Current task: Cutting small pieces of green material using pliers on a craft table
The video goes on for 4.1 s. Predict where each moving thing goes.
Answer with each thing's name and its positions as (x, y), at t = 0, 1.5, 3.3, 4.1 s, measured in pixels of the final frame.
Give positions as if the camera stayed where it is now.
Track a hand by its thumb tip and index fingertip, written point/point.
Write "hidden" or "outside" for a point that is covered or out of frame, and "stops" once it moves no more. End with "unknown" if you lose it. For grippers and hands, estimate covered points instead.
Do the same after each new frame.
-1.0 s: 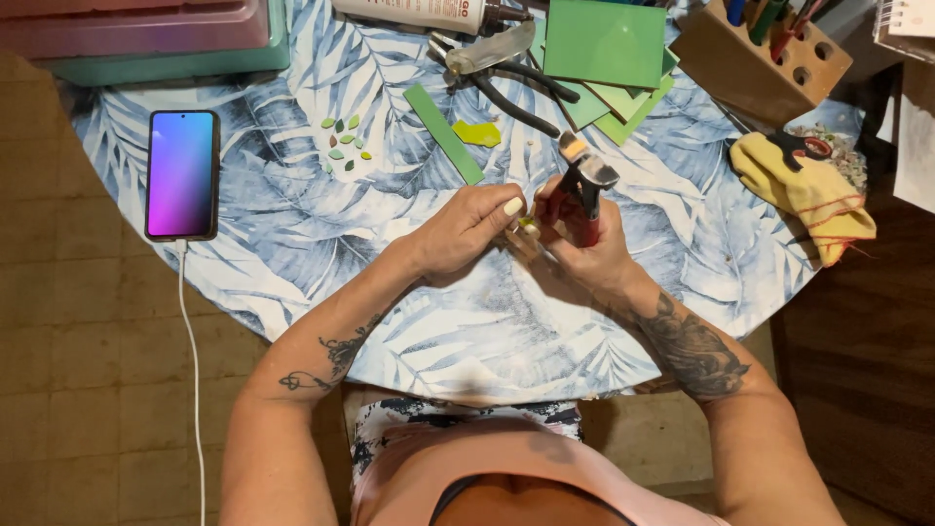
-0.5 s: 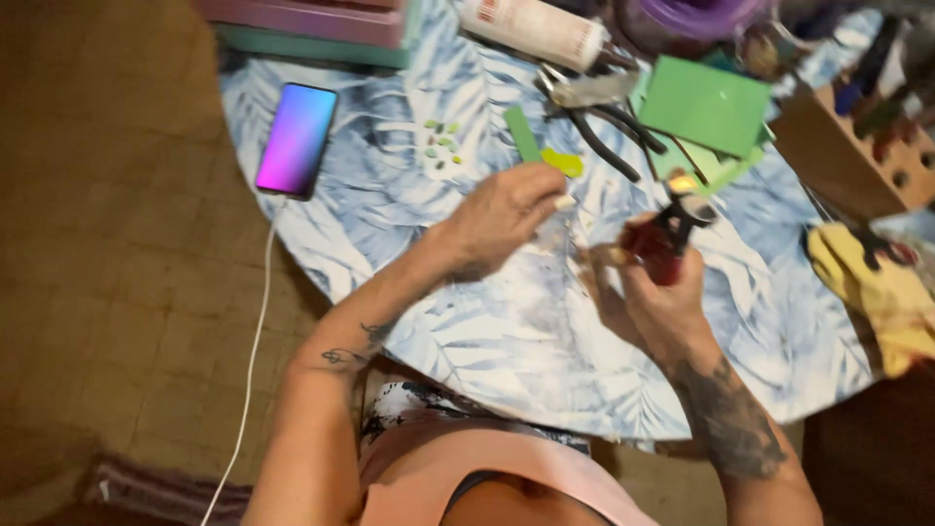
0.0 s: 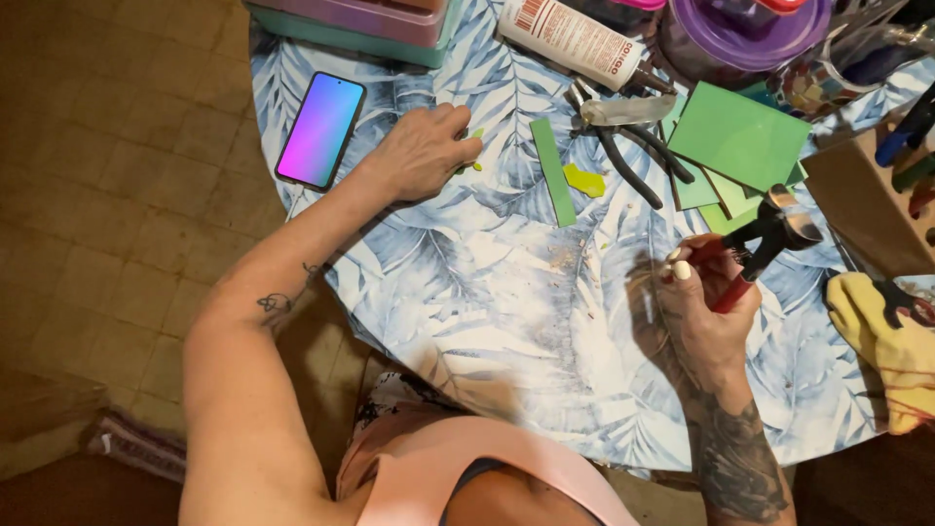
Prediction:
red-handled mosaic nippers: (757, 248) (578, 333) (473, 317) (392, 313)
yellow cloth: (891, 348) (891, 348) (891, 348) (589, 336)
left hand: (472, 155)/(468, 152) (649, 386)/(664, 299) (489, 322)/(519, 317) (408, 341)/(432, 351)
right hand: (678, 263)/(686, 246) (578, 380)/(591, 363) outside (566, 370)/(566, 344)

